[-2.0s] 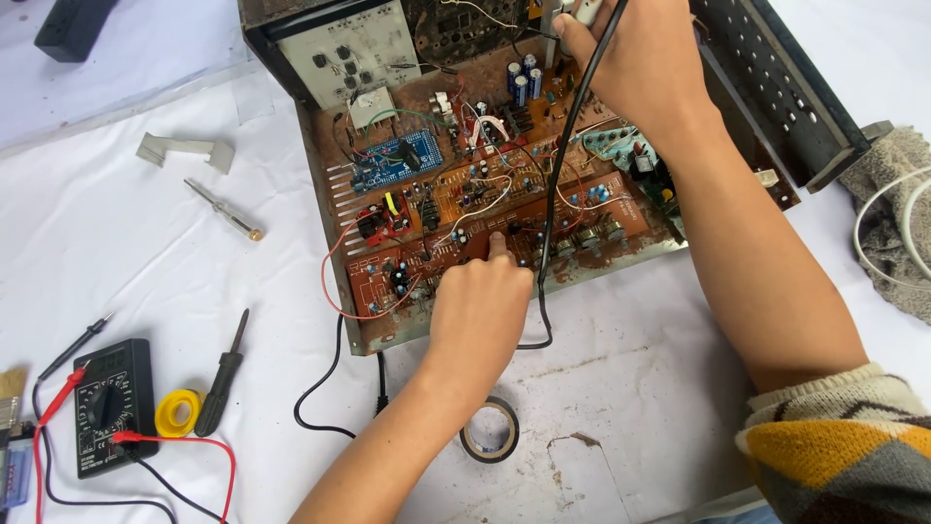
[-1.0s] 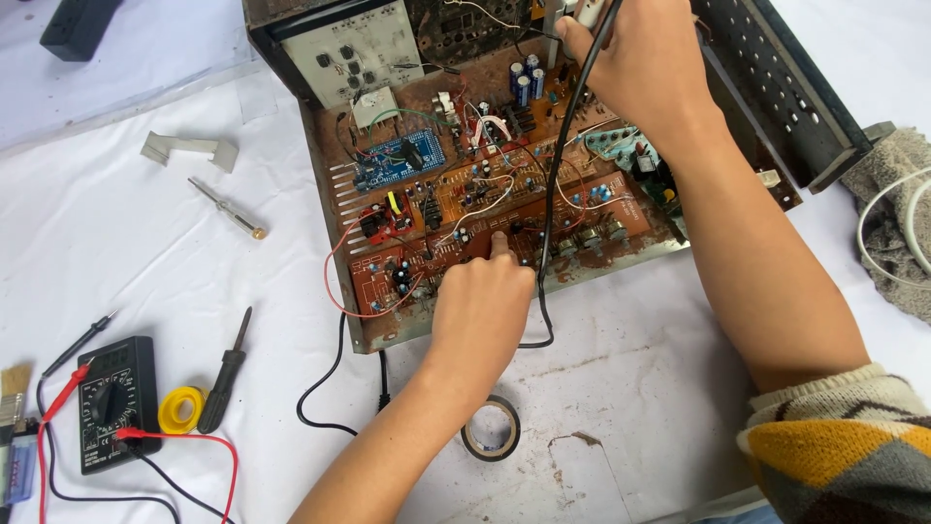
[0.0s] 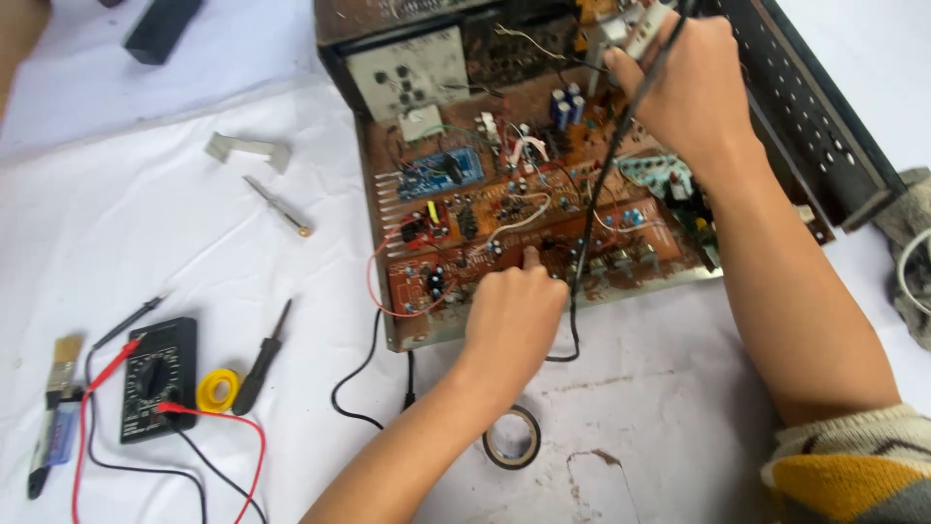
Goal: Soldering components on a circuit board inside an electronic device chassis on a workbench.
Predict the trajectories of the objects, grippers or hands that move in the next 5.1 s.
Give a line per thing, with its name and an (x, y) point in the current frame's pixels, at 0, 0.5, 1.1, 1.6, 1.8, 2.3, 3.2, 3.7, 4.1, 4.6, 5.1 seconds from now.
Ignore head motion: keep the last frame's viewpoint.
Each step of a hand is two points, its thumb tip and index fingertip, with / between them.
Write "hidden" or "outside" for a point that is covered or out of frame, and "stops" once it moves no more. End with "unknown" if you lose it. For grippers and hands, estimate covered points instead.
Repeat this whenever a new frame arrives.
right hand: (609, 52)/(642, 81) (613, 52)/(650, 84) (612, 52)/(650, 79) (609, 53)/(649, 83) (613, 52)/(665, 83) (617, 52)/(648, 0) (613, 54)/(646, 34) stops

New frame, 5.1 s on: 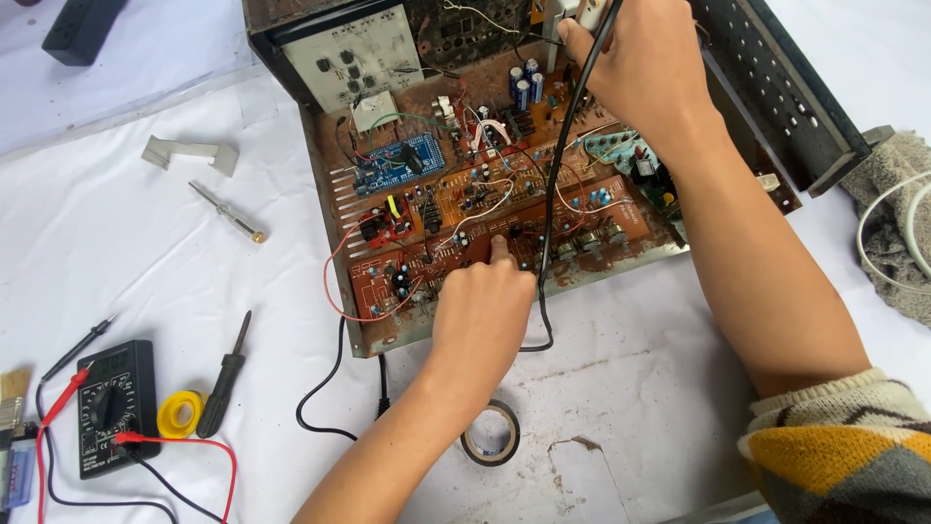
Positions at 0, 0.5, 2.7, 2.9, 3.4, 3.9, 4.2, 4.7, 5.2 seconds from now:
white soldering gun with black cord: (583, 12) (583, 6) (590, 19) (591, 13) (589, 13) outside outside (597, 7) (592, 12)
right hand: (566, 21)/(593, 3) (564, 25)/(608, 23) (572, 21)/(610, 40) (570, 22)/(597, 11) (571, 24)/(608, 25) (569, 21)/(606, 48) (574, 22)/(608, 44) (574, 26)/(618, 54) (572, 25)/(613, 47)

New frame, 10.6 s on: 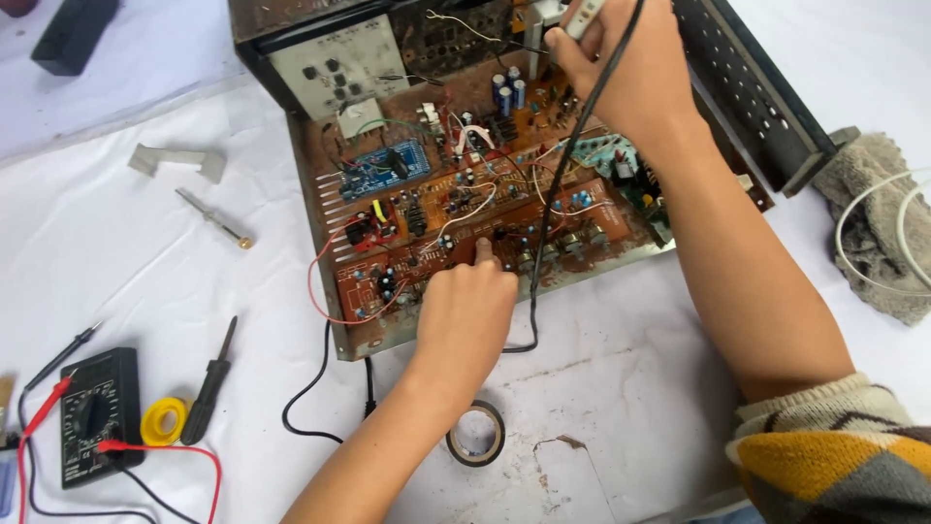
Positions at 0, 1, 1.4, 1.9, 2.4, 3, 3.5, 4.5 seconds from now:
left hand: (472, 294)/(489, 319) (474, 296)/(490, 309) (474, 296)/(489, 306) (476, 292)/(490, 311) (480, 293)/(486, 280) (464, 301)/(486, 247) (466, 302)/(486, 248) (464, 305)/(485, 272)
right hand: (554, 31)/(580, 65) (554, 32)/(591, 61) (555, 31)/(578, 41) (554, 29)/(599, 75) (560, 34)/(599, 71) (561, 33)/(593, 67) stops

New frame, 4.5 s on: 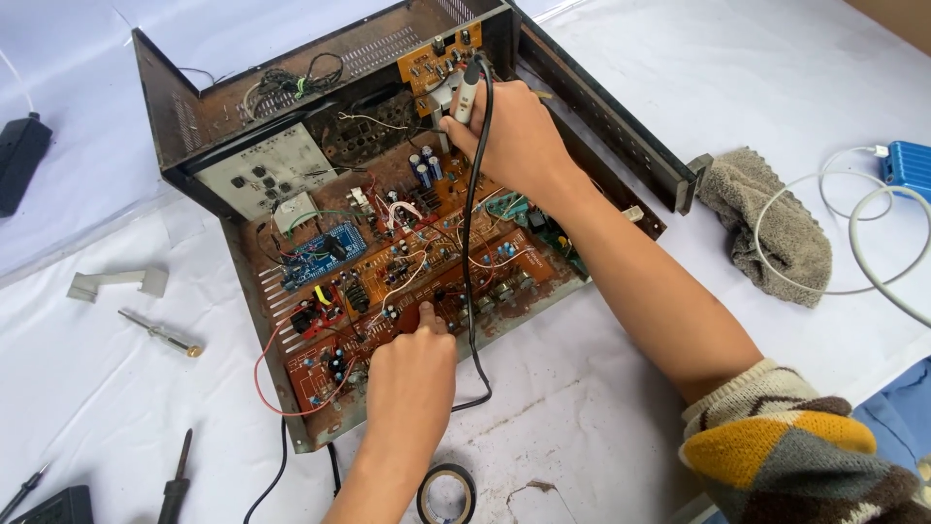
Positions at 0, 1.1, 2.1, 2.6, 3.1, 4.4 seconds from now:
left hand: (415, 368)/(430, 332) (416, 365)/(427, 307) (415, 366)/(427, 306) (416, 365)/(429, 324) (418, 364)/(430, 327) (415, 363)/(426, 313)

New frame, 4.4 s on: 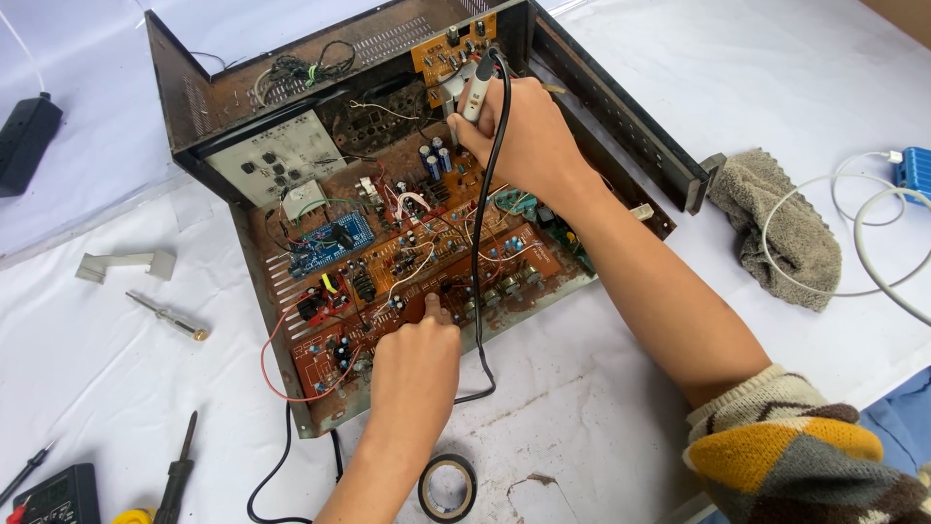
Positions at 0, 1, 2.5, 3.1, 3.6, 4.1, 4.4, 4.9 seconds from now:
left hand: (420, 353)/(432, 304) (422, 352)/(434, 311) (421, 354)/(435, 325) (420, 355)/(435, 325) (425, 348)/(442, 346) (423, 356)/(442, 350) (422, 356)/(442, 358) (423, 356)/(442, 350)

